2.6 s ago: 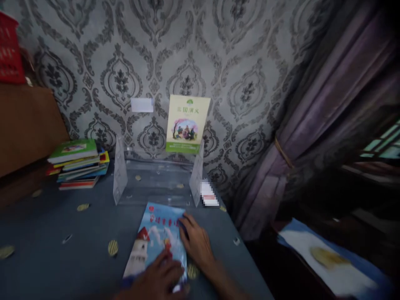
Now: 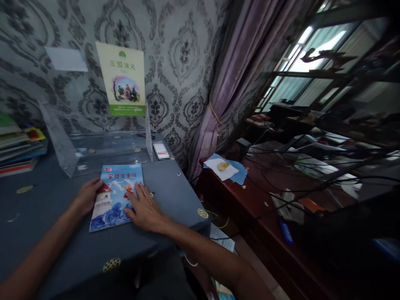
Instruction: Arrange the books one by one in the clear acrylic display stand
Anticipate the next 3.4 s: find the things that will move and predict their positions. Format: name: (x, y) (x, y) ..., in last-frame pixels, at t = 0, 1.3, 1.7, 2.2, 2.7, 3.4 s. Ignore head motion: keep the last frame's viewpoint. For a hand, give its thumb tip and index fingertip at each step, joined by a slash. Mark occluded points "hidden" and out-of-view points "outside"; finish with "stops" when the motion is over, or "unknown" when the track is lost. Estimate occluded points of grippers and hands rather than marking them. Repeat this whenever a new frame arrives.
blue fairy tale book: (119, 195) (127, 186) (126, 183) (127, 182) (129, 179) (122, 131)
left hand: (107, 182)/(107, 179) (103, 188)/(107, 195) (100, 195)/(105, 189) unknown
right hand: (125, 211)/(127, 193) (153, 183)/(146, 182) (149, 177)/(143, 178) (148, 174)/(144, 173) (146, 171)/(144, 172) (138, 134)/(140, 134)

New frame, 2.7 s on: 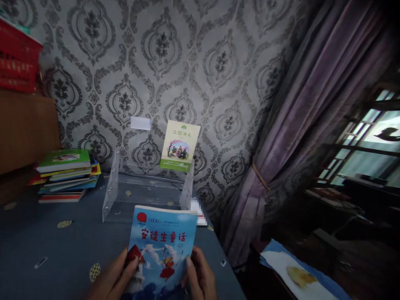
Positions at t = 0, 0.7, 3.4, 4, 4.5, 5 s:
blue fairy tale book: (160, 254) (173, 195) (183, 135) (181, 138) (180, 145) (179, 145)
left hand: (132, 265)/(136, 249) (152, 200)/(154, 199) (169, 140)/(170, 135) (168, 142)/(169, 141) unknown
right hand: (187, 255)/(180, 250) (190, 204)/(189, 201) (192, 142)/(196, 139) (191, 147)/(194, 142) (189, 152)/(192, 148) (192, 150)/(191, 147)

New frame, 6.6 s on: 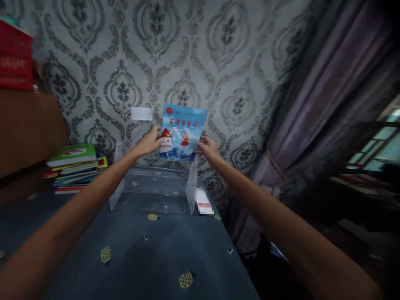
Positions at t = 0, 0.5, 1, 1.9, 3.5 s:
bright green illustrated book: (73, 153) (73, 153) (76, 153) (70, 161) (73, 197)
left hand: (163, 140)/(161, 131) (92, 154)/(88, 148) (86, 159)/(77, 158) (73, 174)/(77, 172) (71, 218)/(87, 202)
right hand: (196, 143)/(195, 138) (186, 206)/(180, 205) (158, 246)/(152, 254) (157, 249)/(152, 254) (157, 255)/(149, 260)

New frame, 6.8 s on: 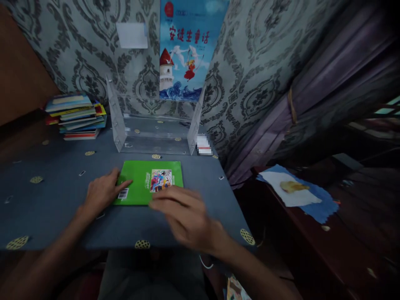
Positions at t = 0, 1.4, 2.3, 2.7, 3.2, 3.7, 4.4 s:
bright green illustrated book: (149, 182) (148, 191) (145, 191) (149, 190) (146, 189) stops
left hand: (129, 181)/(119, 181) (136, 171)/(140, 165) (115, 197)/(118, 193) (115, 199)/(116, 196) (116, 199)/(117, 194) (116, 199)/(120, 191) (140, 212)/(142, 198)
right hand: (163, 237)/(149, 235) (169, 173)/(167, 173) (163, 174)/(162, 174) (115, 191)/(110, 183) (143, 173)/(142, 162) (159, 186)/(158, 173) (153, 225)/(148, 200)

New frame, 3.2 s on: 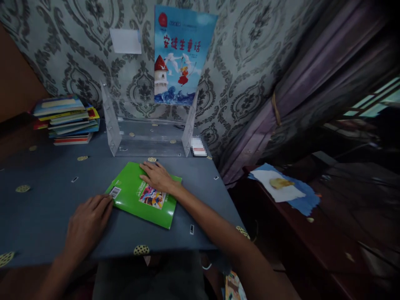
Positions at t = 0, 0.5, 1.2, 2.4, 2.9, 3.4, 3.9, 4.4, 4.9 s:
bright green illustrated book: (144, 193) (144, 193) (144, 193) (150, 185) (138, 174) (139, 199) stops
left hand: (113, 204)/(113, 199) (113, 204)/(117, 196) (138, 216)/(140, 202) (134, 193)/(135, 199) (108, 162)/(107, 181) (126, 179)/(122, 188) (129, 175)/(132, 171) (129, 175)/(133, 172) (132, 175)/(137, 173)
right hand: (140, 177)/(139, 165) (156, 188)/(155, 176) (152, 229)/(146, 204) (170, 191)/(172, 173) (155, 187)/(157, 180) (154, 185)/(153, 187) (161, 180)/(165, 186) (142, 178)/(135, 168) (162, 171)/(156, 164)

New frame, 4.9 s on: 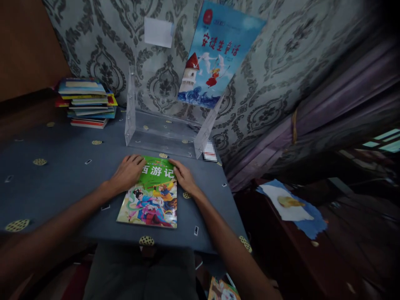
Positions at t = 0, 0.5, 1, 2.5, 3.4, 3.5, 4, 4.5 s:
left hand: (143, 167)/(148, 165) (169, 190)/(176, 187) (163, 219)/(176, 230) (152, 180)/(157, 182) (154, 182)/(157, 178) (154, 181)/(156, 177) (155, 179)/(158, 167) (160, 181)/(160, 169)
right hand: (173, 168)/(167, 161) (174, 165)/(167, 159) (174, 165)/(167, 159) (158, 208)/(164, 187) (182, 175)/(185, 172) (180, 175)/(181, 174) (171, 171)/(163, 166) unknown

